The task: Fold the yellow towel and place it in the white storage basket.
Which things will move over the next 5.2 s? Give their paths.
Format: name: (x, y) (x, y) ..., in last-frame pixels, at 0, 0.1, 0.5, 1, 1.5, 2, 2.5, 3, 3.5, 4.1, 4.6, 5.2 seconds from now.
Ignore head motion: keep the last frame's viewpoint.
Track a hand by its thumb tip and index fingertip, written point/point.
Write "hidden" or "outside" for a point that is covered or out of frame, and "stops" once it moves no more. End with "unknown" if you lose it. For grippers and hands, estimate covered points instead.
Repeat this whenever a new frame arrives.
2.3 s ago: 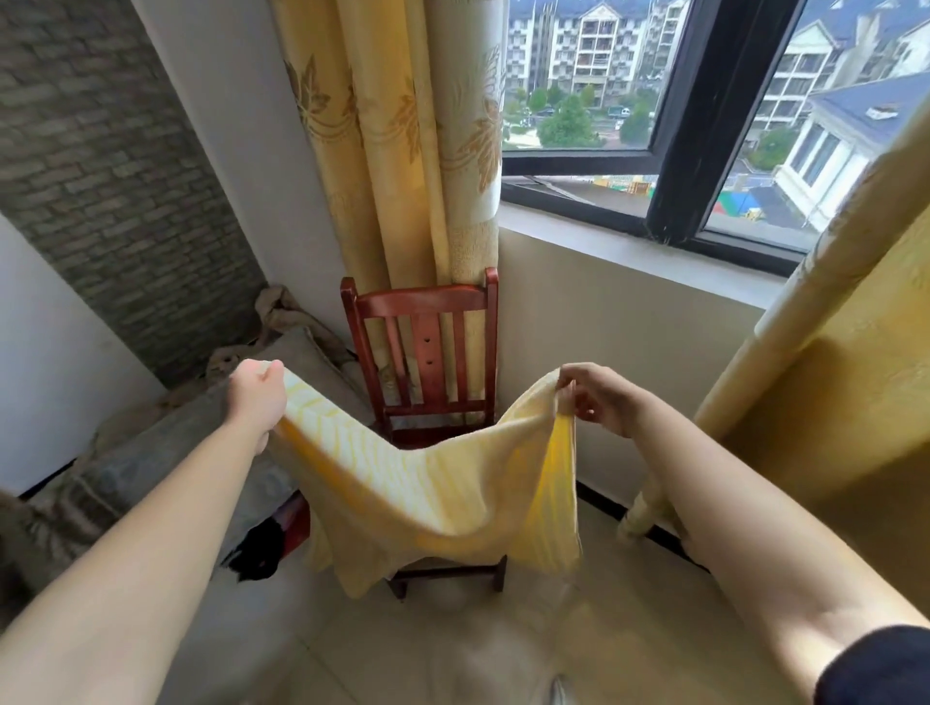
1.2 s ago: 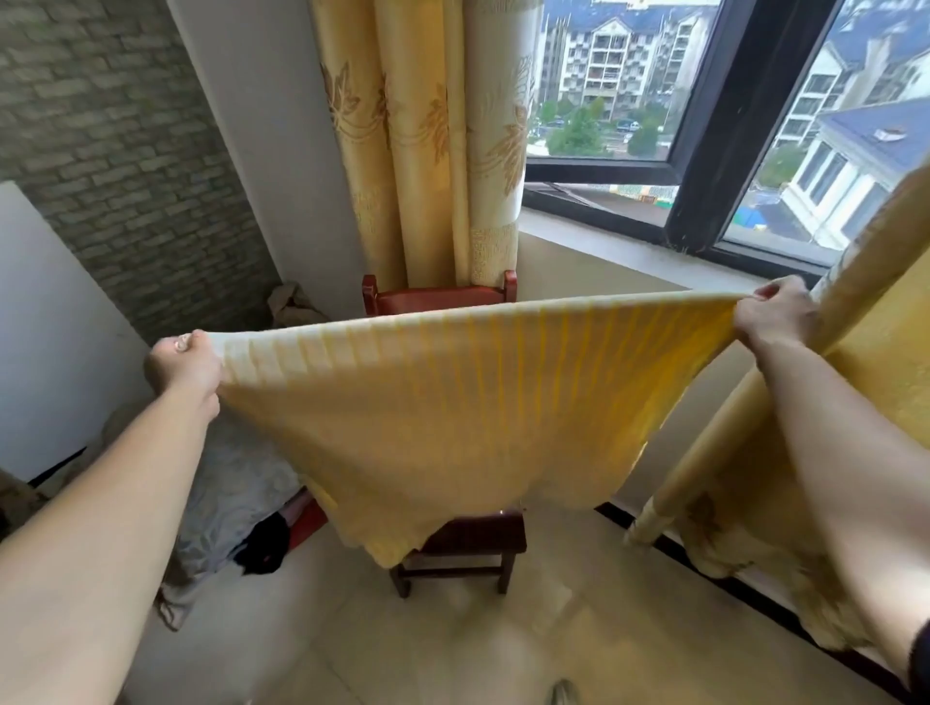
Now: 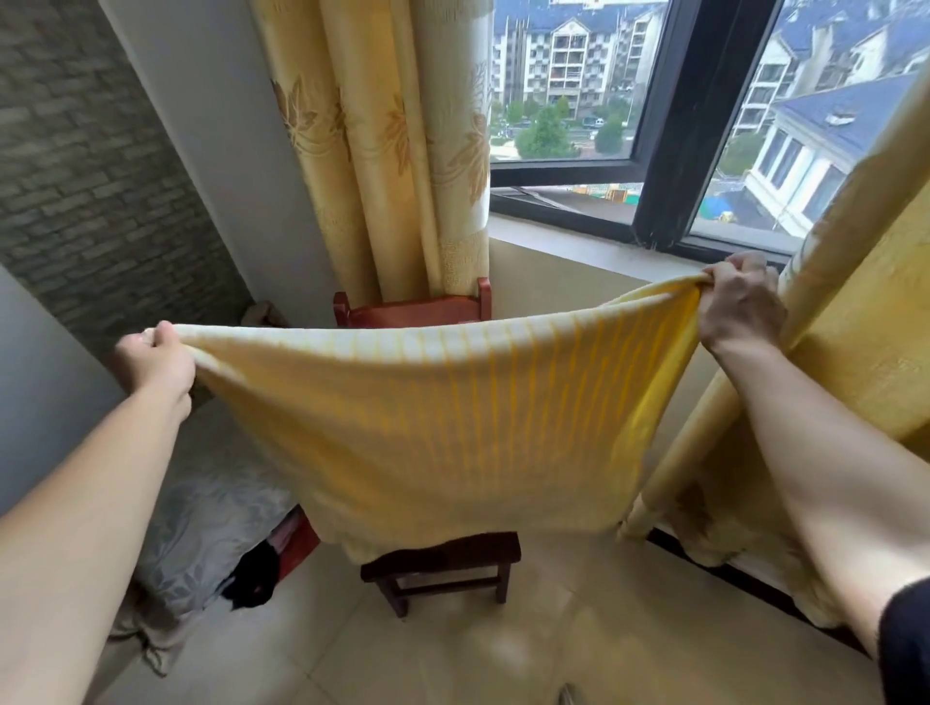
yellow striped towel: (458, 429) (457, 412) (435, 404) (433, 453) (419, 463) (407, 436) (402, 476) (438, 411) (446, 455) (430, 474) (433, 490) (430, 487)
left hand: (156, 325)/(155, 334) (143, 325)/(144, 336) (145, 336)/(143, 349) (204, 400)/(181, 417) (220, 393)/(202, 390) (261, 390)/(254, 412) (284, 348)/(324, 372) (349, 384)/(340, 395) (418, 479)/(415, 484) (400, 538)/(400, 534) (380, 540)/(383, 543) (370, 519)/(384, 528)
right hand: (717, 280)/(711, 274) (723, 277)/(714, 266) (735, 269)/(736, 264) (713, 273)/(715, 266) (693, 283)/(703, 281) (594, 303)/(598, 322) (543, 292)/(517, 305) (498, 334)/(495, 348) (476, 438)/(476, 442) (443, 461)/(447, 462) (400, 532)/(409, 536) (413, 529)/(400, 525)

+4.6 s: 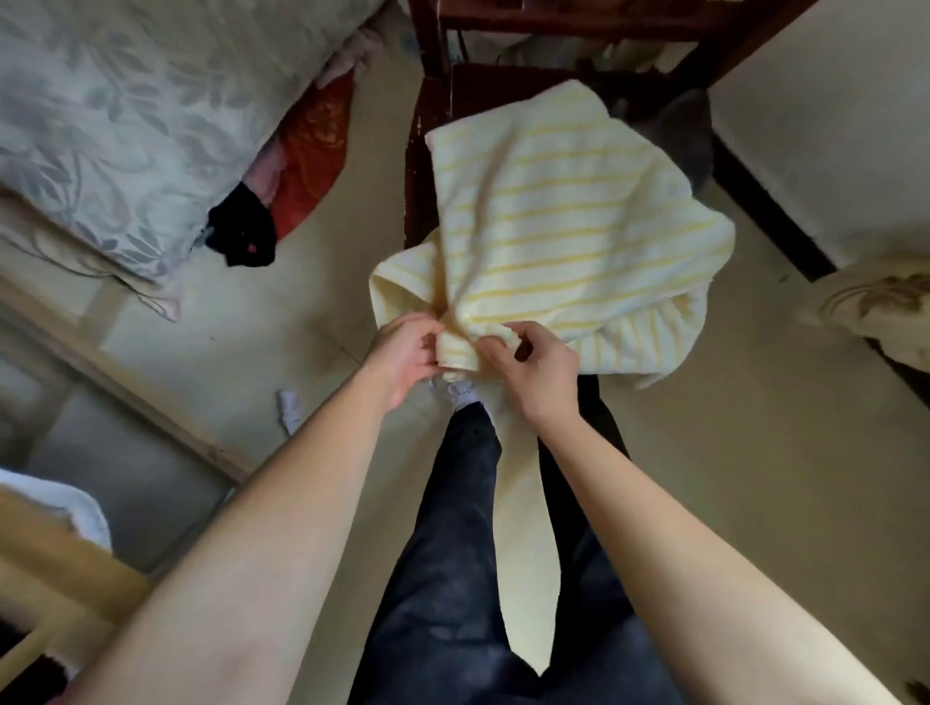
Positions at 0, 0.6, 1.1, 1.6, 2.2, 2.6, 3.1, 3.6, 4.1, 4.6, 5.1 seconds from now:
yellow striped towel: (559, 247) (555, 240) (519, 245) (537, 275) (590, 249) outside hidden hidden hidden hidden hidden
left hand: (442, 329)/(444, 321) (420, 288)/(446, 299) (472, 326)/(462, 302) (453, 306)/(446, 274) (366, 174)/(382, 104) unknown
right hand: (485, 337)/(499, 337) (510, 336)/(483, 311) (436, 153)/(437, 91) (652, 265)/(660, 235) (889, 27)/outside unknown

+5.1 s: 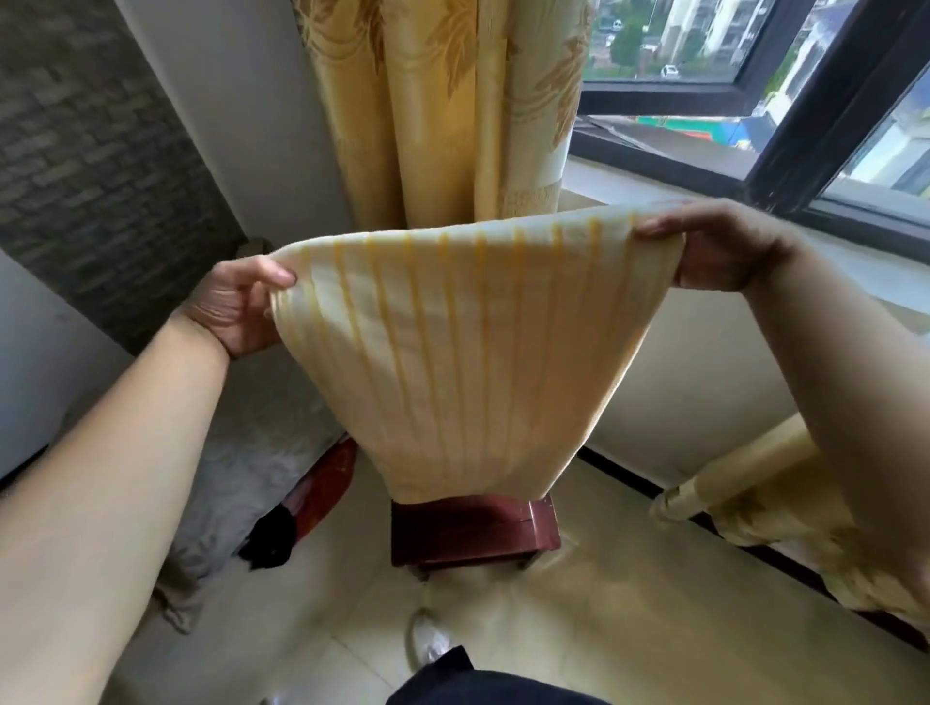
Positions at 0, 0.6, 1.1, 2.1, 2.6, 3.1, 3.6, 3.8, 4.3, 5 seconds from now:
yellow striped towel: (472, 356) (450, 314) (479, 444) (489, 545) (476, 521) (475, 520) (478, 485) (483, 422) (476, 483) (476, 471)
left hand: (302, 274)/(329, 269) (334, 229)/(342, 214) (375, 464)/(384, 467) (392, 564)/(397, 557) (406, 482)/(410, 479) (431, 513)/(420, 485) (429, 472)/(429, 466) (427, 419)/(421, 395) (425, 552)/(434, 535) (422, 476)/(420, 466)
right hand: (641, 246)/(592, 246) (567, 214)/(566, 214) (580, 447)/(577, 444) (570, 540)/(564, 529) (533, 473)/(534, 467) (519, 485)/(533, 480) (527, 439)/(531, 437) (540, 395)/(536, 377) (553, 531)/(543, 516) (530, 454)/(531, 458)

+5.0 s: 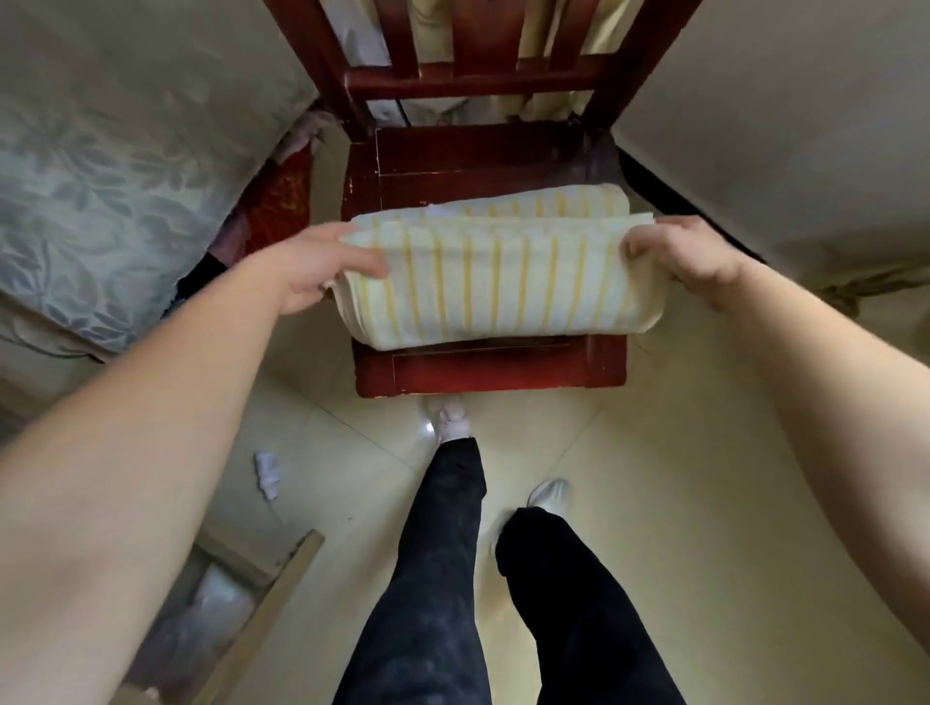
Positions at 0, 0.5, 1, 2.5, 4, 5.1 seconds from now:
yellow striped towel: (501, 273) (483, 237) (468, 219) (469, 397) hidden outside
left hand: (389, 281)/(388, 251) (378, 211)/(332, 175) (357, 209)/(310, 187) (363, 358)/(409, 361) unknown
right hand: (622, 246)/(621, 251) (592, 172)/(629, 128) (439, 240)/(458, 180) (526, 341)/(537, 322) unknown

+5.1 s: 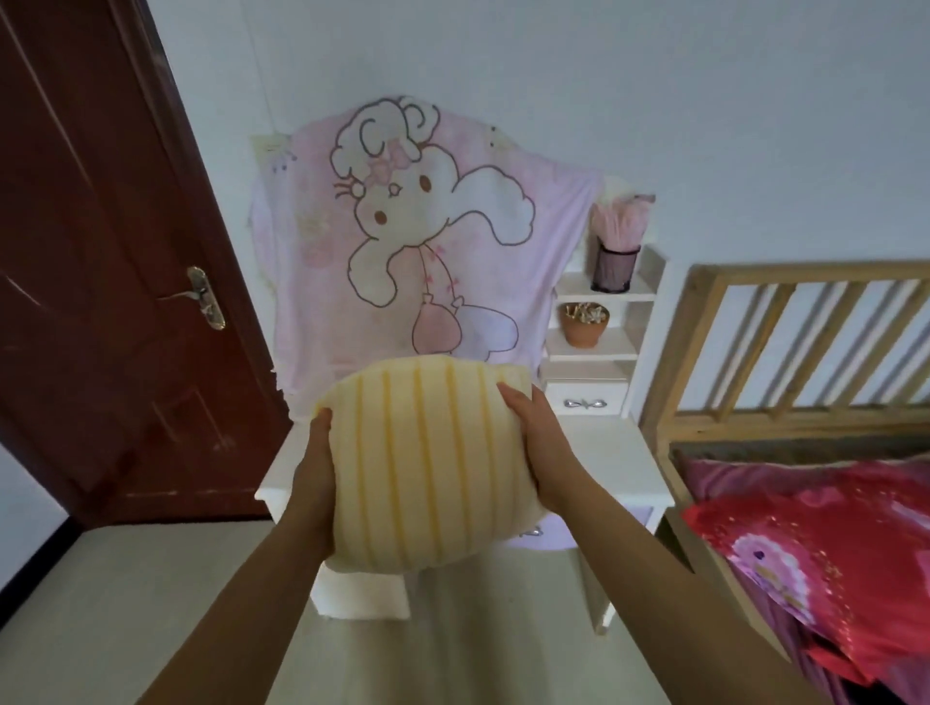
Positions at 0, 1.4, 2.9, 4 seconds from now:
yellow striped towel: (429, 462) (350, 379) (349, 382) (362, 394)
left hand: (328, 403)/(355, 418) (324, 352)/(320, 372) (343, 386)/(351, 377) (343, 420)/(362, 377)
right hand: (497, 384)/(498, 377) (371, 351)/(400, 348) (355, 389)/(371, 368) (378, 417)/(383, 370)

